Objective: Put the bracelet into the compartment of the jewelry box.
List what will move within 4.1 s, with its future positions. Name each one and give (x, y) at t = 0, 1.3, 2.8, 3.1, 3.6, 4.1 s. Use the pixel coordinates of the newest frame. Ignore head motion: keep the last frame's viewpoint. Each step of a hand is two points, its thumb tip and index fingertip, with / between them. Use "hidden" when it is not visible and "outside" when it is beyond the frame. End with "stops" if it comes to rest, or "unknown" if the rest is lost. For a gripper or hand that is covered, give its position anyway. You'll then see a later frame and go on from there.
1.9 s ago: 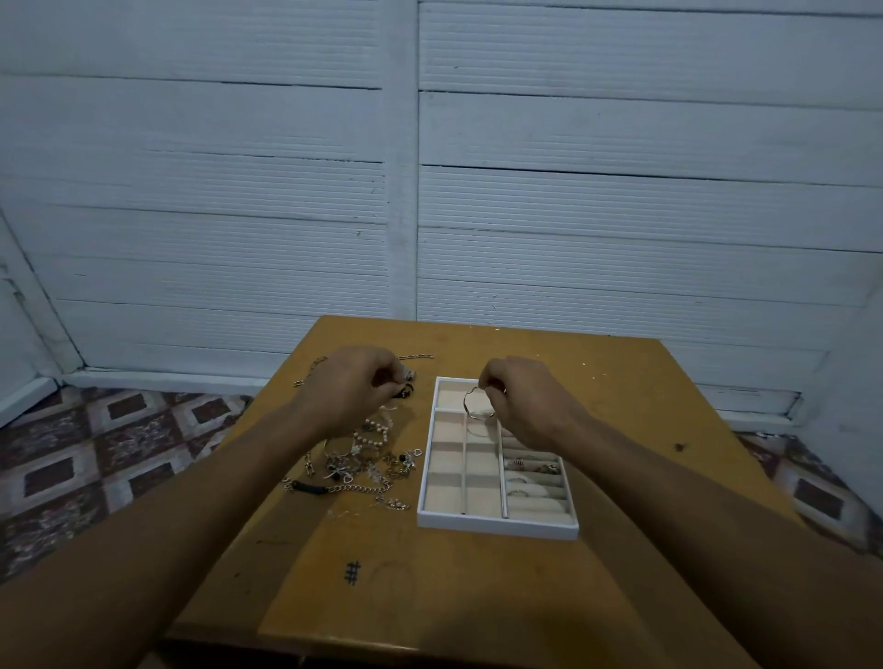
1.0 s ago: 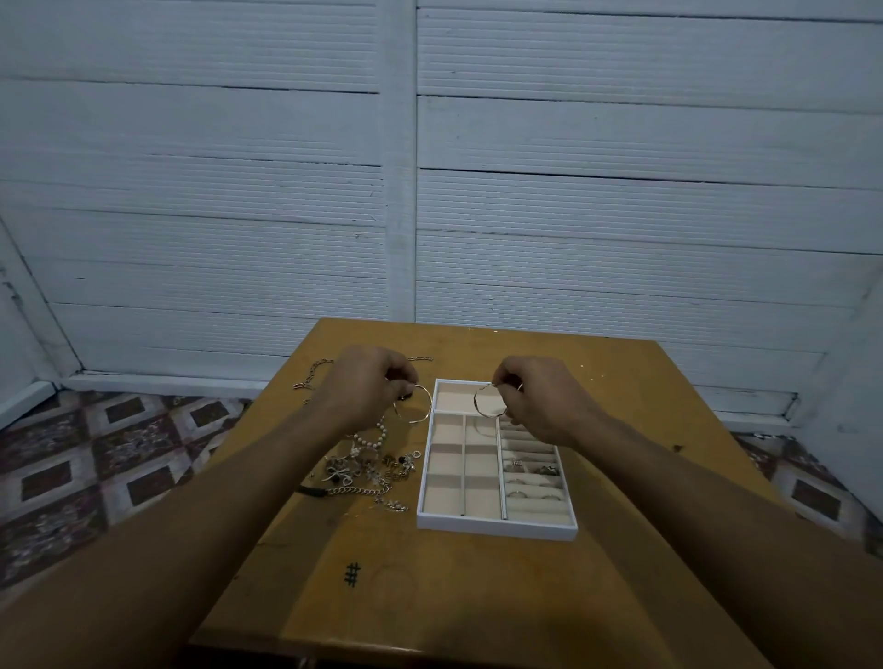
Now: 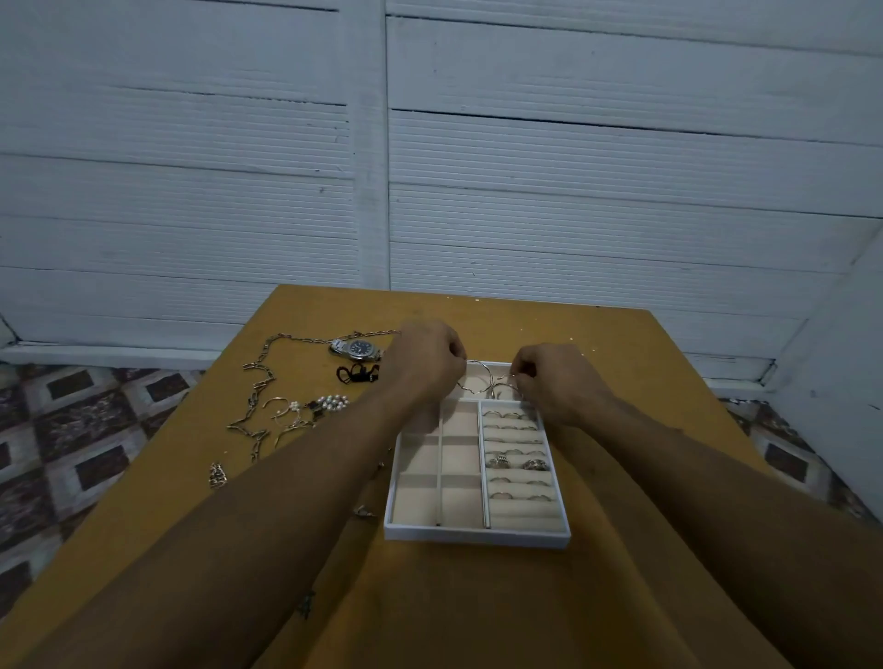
large thin gold hoop: (475, 379) (505, 386) hidden hidden hidden hidden
thin gold hoop: (294, 435) (294, 435) hidden hidden (298, 436) (219, 442)
left hand: (456, 356)/(462, 360) (491, 371)/(495, 376) (312, 436)/(280, 438) (288, 429)/(282, 432) (278, 414)/(270, 425) (199, 415)/(211, 424)
right hand: (519, 371)/(511, 374) (530, 370)/(535, 379) (364, 416)/(360, 404) (356, 420)/(350, 409) (334, 401)/(327, 395) (261, 400)/(275, 381)

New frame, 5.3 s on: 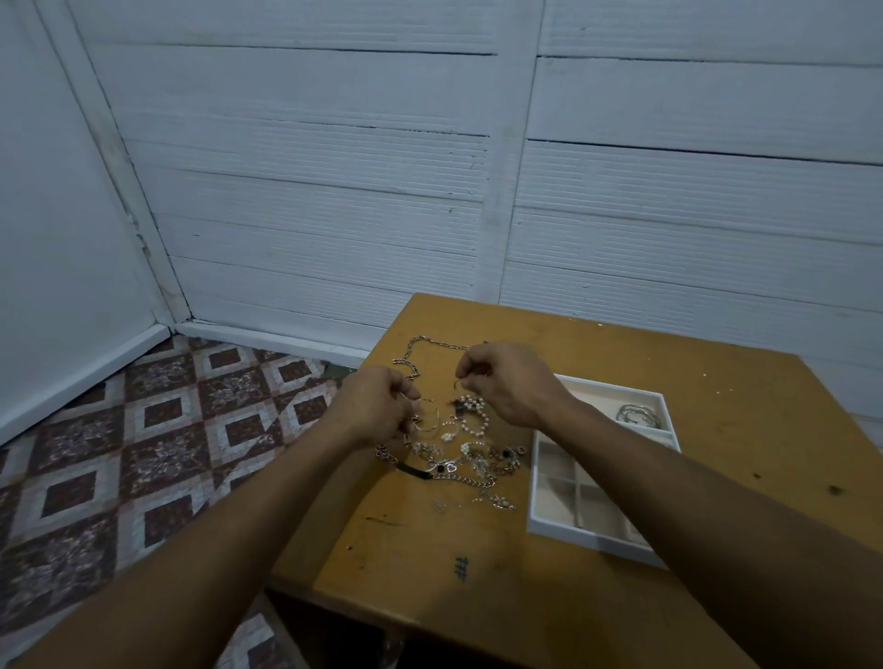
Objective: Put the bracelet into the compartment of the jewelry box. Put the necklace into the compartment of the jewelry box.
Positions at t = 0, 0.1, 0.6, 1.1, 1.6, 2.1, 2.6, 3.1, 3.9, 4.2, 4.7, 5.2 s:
thin gold hoop: (425, 414) (436, 412) (542, 404) (638, 408) (646, 416) hidden hidden hidden hidden hidden hidden hidden
small open gold hoop: (462, 385) (476, 380) (592, 392) (700, 407) (695, 411) (662, 401) (636, 411) hidden hidden hidden hidden hidden
left hand: (411, 399)/(415, 398) (424, 395)/(429, 397) (521, 387)/(532, 385) (625, 384)/(633, 384) (632, 399)/(640, 401) (623, 389)/(632, 390) (564, 381)/(572, 379) (487, 383)/(491, 377) (452, 427)/(437, 416) (450, 439)/(442, 424) (452, 436)/(449, 422) (451, 430)/(440, 433)
right hand: (462, 379)/(454, 378) (477, 377)/(471, 376) (603, 380)/(590, 380) (714, 394)/(699, 392) (711, 398)/(696, 395) (677, 389)/(666, 390) (648, 400)/(639, 405) (640, 398)/(625, 399) (472, 413)/(485, 412) (460, 423)/(471, 420) (460, 441)/(470, 437) (470, 436)/(472, 439)

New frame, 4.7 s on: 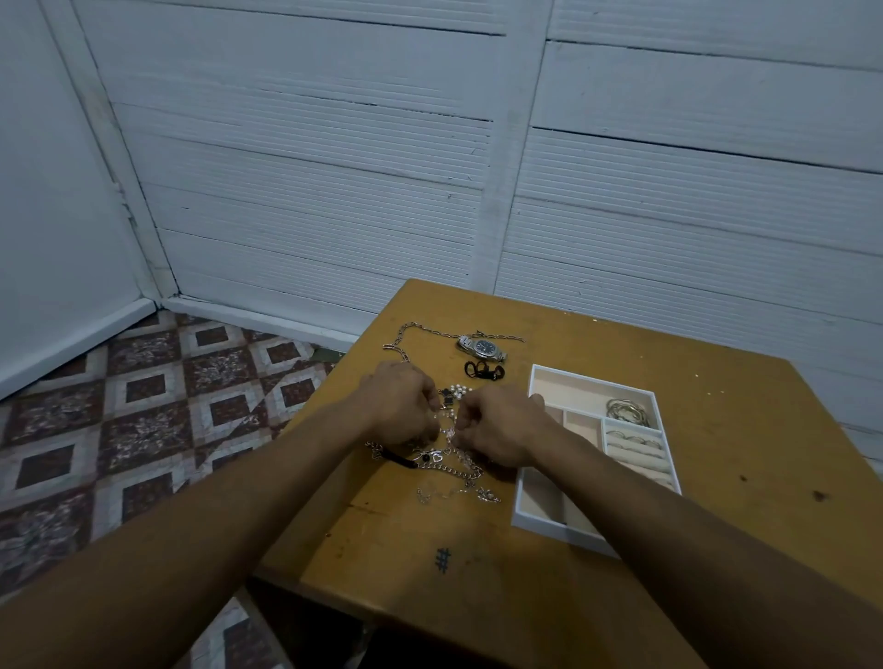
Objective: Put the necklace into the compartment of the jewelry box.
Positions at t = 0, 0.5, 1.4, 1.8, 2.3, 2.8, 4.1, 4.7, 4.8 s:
small pearl hoop with flower charm: hidden hidden (408, 419) (426, 414) (463, 408) (537, 417) (587, 433) stops
small pearl hoop with flower charm: hidden hidden hidden (483, 423) (518, 412) (590, 428) (593, 438) stops
left hand: (440, 426)/(438, 411) (440, 419)/(428, 421) (410, 398)/(407, 397) (427, 395)/(423, 393) (465, 391)/(464, 392) (531, 397)/(531, 395) (578, 411)/(581, 414) (591, 408)/(587, 403) (572, 406)/(568, 398)
right hand: (447, 431)/(458, 427) (459, 426)/(460, 430) (460, 429)/(470, 428) (494, 404)/(484, 405) (531, 397)/(521, 394) (608, 405)/(591, 402) (639, 420)/(632, 395) (643, 426)/(635, 402) (633, 422)/(625, 397)

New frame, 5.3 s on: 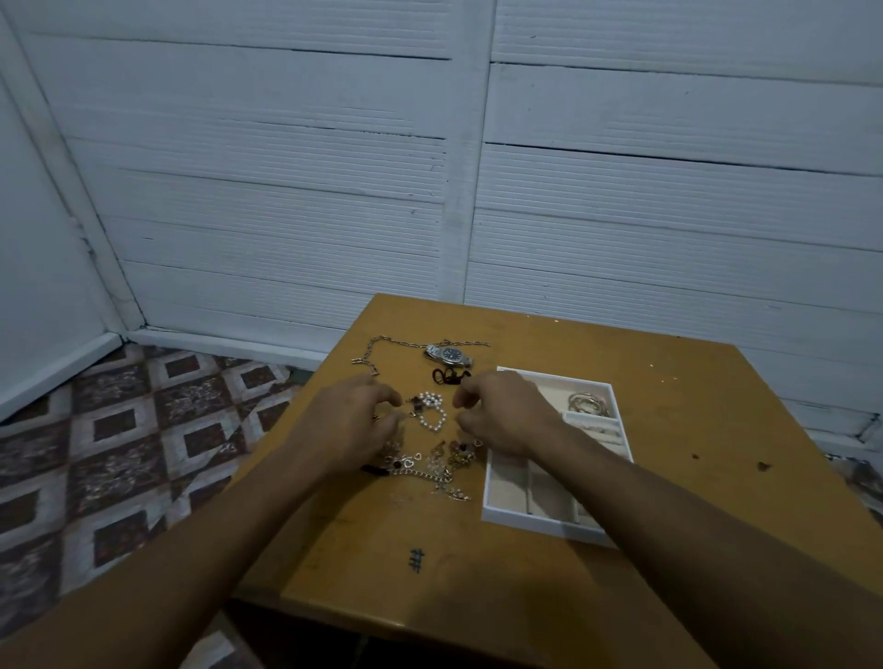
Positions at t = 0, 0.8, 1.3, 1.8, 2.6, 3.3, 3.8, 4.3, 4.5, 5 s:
pearl bracelet with black charm: (432, 417) (447, 402) (460, 390) (504, 377) (498, 414) (502, 441) (512, 452) (506, 458) stops
left hand: (400, 404)/(402, 393) (395, 413)/(397, 399) (428, 374)/(438, 373) (467, 352)/(520, 385) (467, 374)/(509, 420) (489, 375)/(519, 420) (499, 378)/(509, 418) (422, 369)/(430, 382) (400, 372)/(409, 383) (392, 395)/(397, 394)
right hand: (460, 413)/(452, 405) (425, 397)/(431, 396) (461, 338)/(467, 343) (505, 311)/(511, 304) (509, 372)/(503, 363) (513, 414)/(508, 405) (526, 428)/(519, 417) (493, 431)/(487, 418) (465, 424)/(458, 414) (416, 427)/(417, 417)

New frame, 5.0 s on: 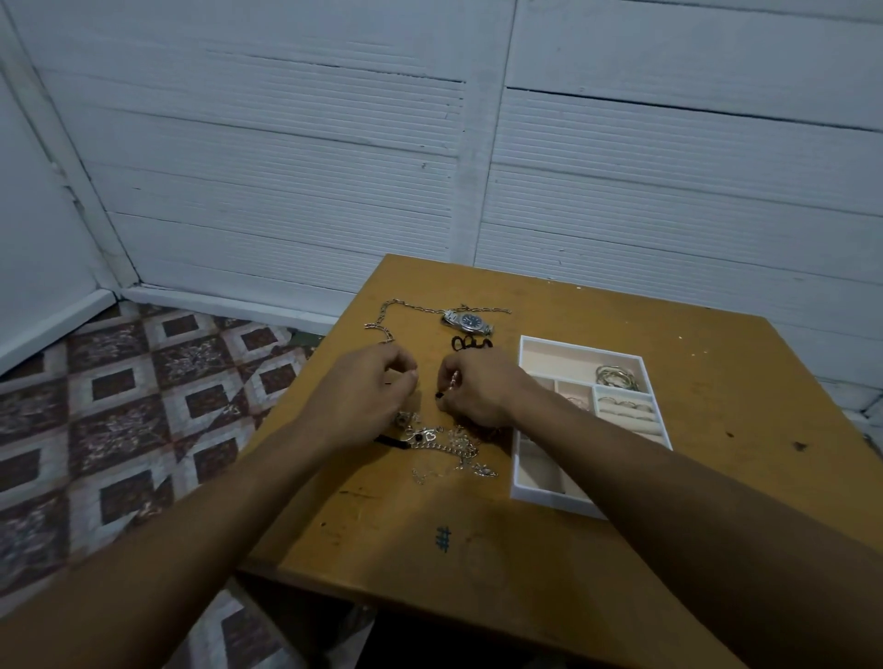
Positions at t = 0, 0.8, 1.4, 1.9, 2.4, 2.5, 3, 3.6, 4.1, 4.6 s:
pearl bracelet with black charm: (447, 388) (473, 380) (543, 362) (566, 376) (555, 380) (545, 375) (531, 383) (521, 414) (537, 427) (538, 430)
left hand: (414, 364)/(419, 362) (445, 396)/(446, 370) (500, 319)/(522, 335) (528, 337)/(573, 379) (513, 350)/(562, 397) (512, 352)/(560, 398) (501, 342)/(543, 386) (506, 350)/(545, 392) (519, 360)/(525, 378) (496, 353)/(506, 368)
right hand: (436, 397)/(437, 387) (473, 355)/(481, 358) (534, 306)/(542, 311) (547, 291)/(551, 297) (535, 297)/(539, 304) (537, 292)/(540, 298) (532, 356)/(534, 356) (534, 411)/(529, 408) (536, 413)/(539, 404) (546, 409)/(537, 407)

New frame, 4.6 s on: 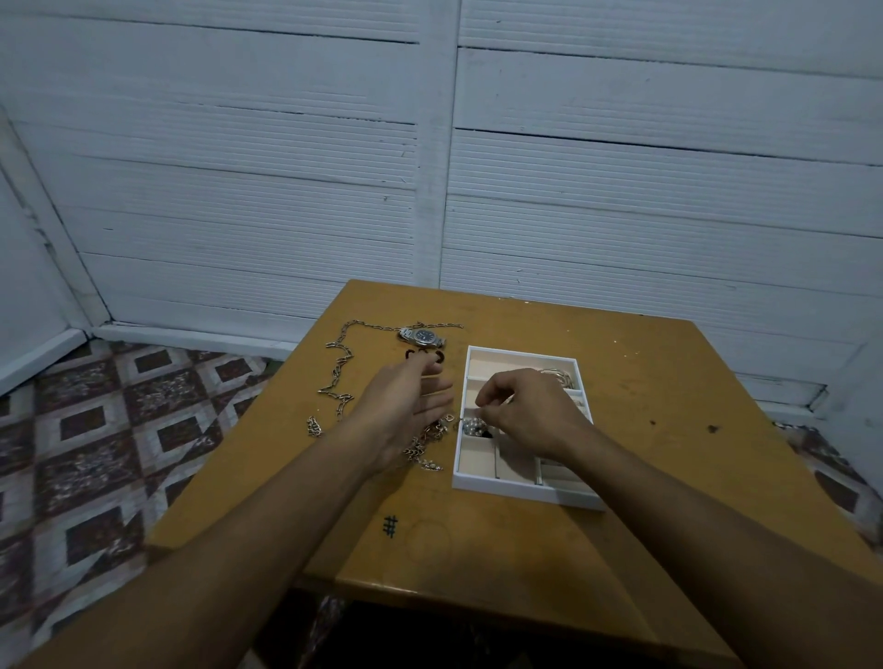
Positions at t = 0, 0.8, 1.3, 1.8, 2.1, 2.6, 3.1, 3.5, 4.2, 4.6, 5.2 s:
chain bracelet with black plate: (337, 441) (337, 441) (337, 441) (337, 441) (337, 441) (347, 418) (358, 392) (368, 369) (451, 318) (492, 347) (503, 326)
left hand: (433, 358)/(445, 371) (384, 424)/(385, 400) (338, 448)/(338, 414) (306, 457)/(298, 420) (309, 446)/(303, 412) (320, 449)/(311, 408) (316, 447)/(306, 407) (337, 381)/(349, 365) (452, 360)/(470, 373) (447, 354)/(471, 372) (481, 363)/(496, 380)
right hand: (483, 407)/(475, 406) (466, 419)/(467, 431) (462, 419)/(466, 412) (333, 435)/(337, 436) (334, 434)/(341, 435) (341, 423)/(347, 423) (335, 408)/(343, 409) (363, 357)/(370, 374) (451, 299)/(444, 304) (535, 342)/(527, 338) (536, 246)/(527, 256)

